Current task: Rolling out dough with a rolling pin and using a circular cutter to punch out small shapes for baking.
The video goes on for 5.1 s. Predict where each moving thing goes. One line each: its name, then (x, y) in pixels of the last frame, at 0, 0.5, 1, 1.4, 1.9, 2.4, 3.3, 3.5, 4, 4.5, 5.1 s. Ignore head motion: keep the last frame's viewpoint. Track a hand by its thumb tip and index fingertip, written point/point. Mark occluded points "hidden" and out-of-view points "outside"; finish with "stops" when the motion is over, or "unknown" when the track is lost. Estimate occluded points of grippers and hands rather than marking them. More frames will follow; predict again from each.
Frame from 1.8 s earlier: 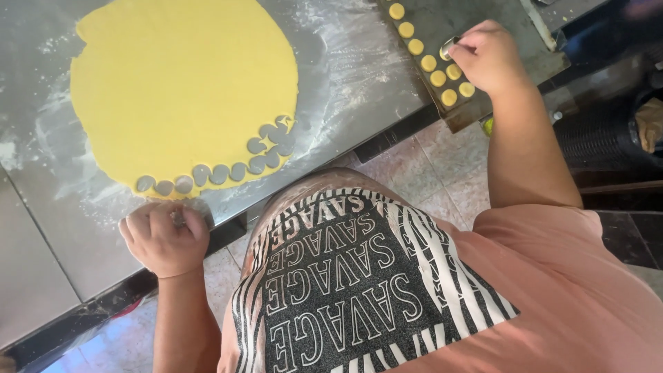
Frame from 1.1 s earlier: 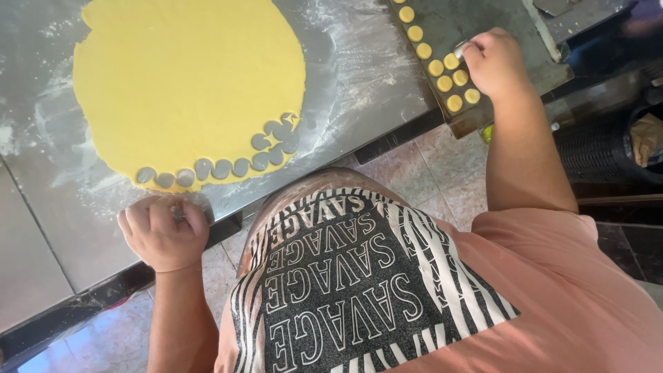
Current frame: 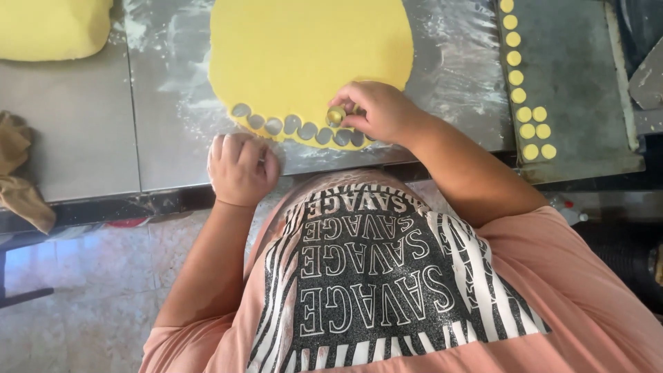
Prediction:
small round metal cutter: (336, 115) (334, 114) (346, 103) (491, 70) (560, 91) (550, 89) (324, 106) (320, 107) (321, 110) (373, 72) (554, 71)
small yellow dough disc: hidden (334, 115) (344, 106) (487, 73) (556, 93) (539, 95) stops
small yellow dough disc: hidden hidden hidden hidden hidden hidden hidden hidden (321, 111) (370, 75) (551, 73)
right hand: (340, 124)/(336, 101) (336, 123)/(326, 108) (351, 115)/(349, 91) (496, 78)/(498, 75) (566, 89)/(562, 98) (561, 87)/(553, 97) (331, 114)/(325, 90) (326, 116)/(318, 94) (326, 120)/(318, 104) (386, 77)/(379, 68) (561, 68)/(559, 78)

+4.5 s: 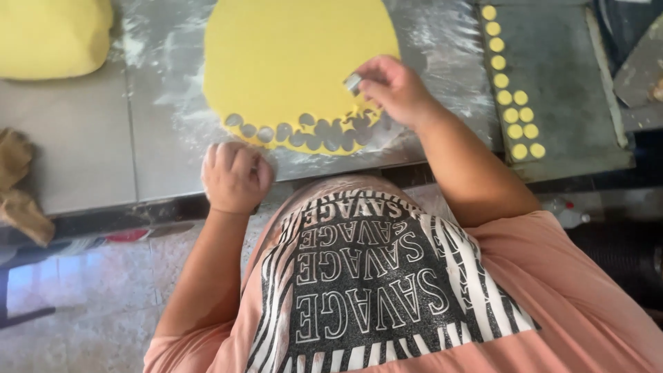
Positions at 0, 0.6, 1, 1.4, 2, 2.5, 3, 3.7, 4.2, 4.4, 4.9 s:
small round metal cutter: (353, 83) (535, 76) (523, 80) (533, 77) (537, 77) (340, 90) (284, 109) (286, 110) (387, 59) (499, 30) (528, 58)
small yellow dough disc: (351, 86) (531, 79) (518, 83) stops
small yellow dough disc: hidden hidden hidden hidden hidden hidden hidden (286, 111) (384, 62) (495, 33) (524, 61)
right hand: (365, 86)/(359, 79) (541, 73)/(541, 83) (528, 78)/(526, 87) (544, 72)/(537, 77) (550, 73)/(537, 78) (349, 96)/(349, 78) (288, 117)/(276, 100) (290, 124)/(284, 105) (396, 66)/(398, 63) (502, 34)/(502, 41) (530, 56)/(531, 65)

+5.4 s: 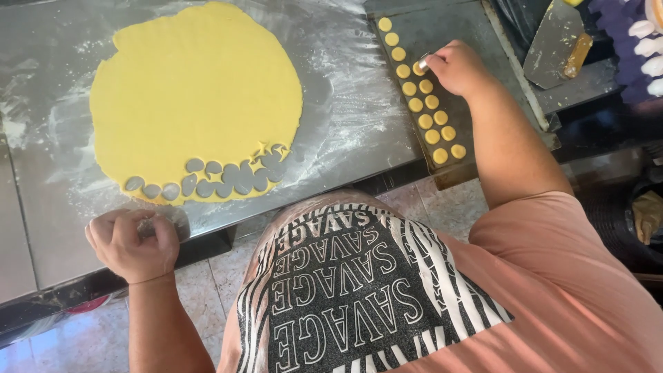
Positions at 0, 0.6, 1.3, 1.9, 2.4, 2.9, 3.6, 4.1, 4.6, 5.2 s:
small round metal cutter: (425, 62) (433, 63) (434, 62) (173, 151) (167, 167) (168, 166) (410, 33) (419, 47) (428, 40) (262, 83)
small yellow dough disc: hidden hidden hidden hidden hidden (168, 166) (409, 36) (418, 50) stops
left hand: (148, 226)/(150, 222) (149, 225)/(149, 225) (149, 226)/(149, 229) (153, 224)/(153, 225) (153, 220)/(147, 224) (161, 216)/(155, 217) (159, 217)/(160, 219) (161, 218)/(161, 224) (162, 220)/(163, 222) (154, 224)/(159, 227)
right hand: (430, 55)/(430, 64) (441, 60)/(436, 60) (444, 59)/(437, 58) (180, 161)/(170, 145) (175, 175)/(160, 165) (174, 174)/(161, 162) (412, 35)/(409, 39) (427, 41)/(426, 49) (435, 34)/(429, 39) (264, 84)/(272, 71)

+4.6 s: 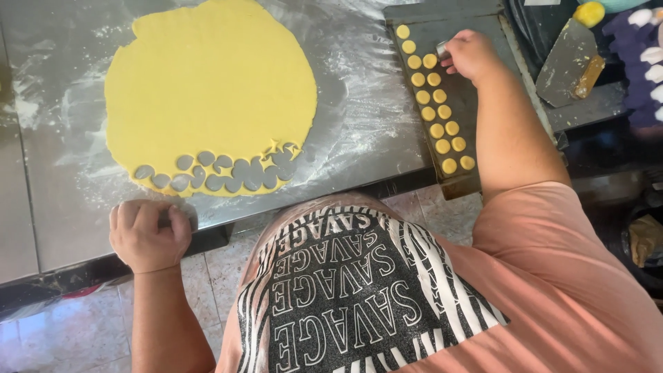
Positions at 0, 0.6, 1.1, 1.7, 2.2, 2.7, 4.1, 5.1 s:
small round metal cutter: (443, 50) (277, 80) (155, 162) (157, 160) (283, 67) (436, 37) (240, 71) (130, 157)
small yellow dough disc: hidden hidden hidden (157, 161) (279, 71) (434, 40) (404, 71) (404, 71)
left hand: (166, 210)/(168, 213) (158, 214)/(163, 217) (164, 214)/(157, 219) (166, 214)/(160, 215) (164, 212)/(171, 213) (170, 211)/(174, 214) (172, 218)/(177, 218) (182, 229)/(176, 217)
right hand: (451, 44)/(445, 49) (280, 81)/(289, 69) (164, 171)/(146, 151) (161, 169)/(148, 153) (294, 63)/(296, 69) (439, 33)/(443, 38) (243, 74)/(252, 57) (134, 164)/(119, 152)

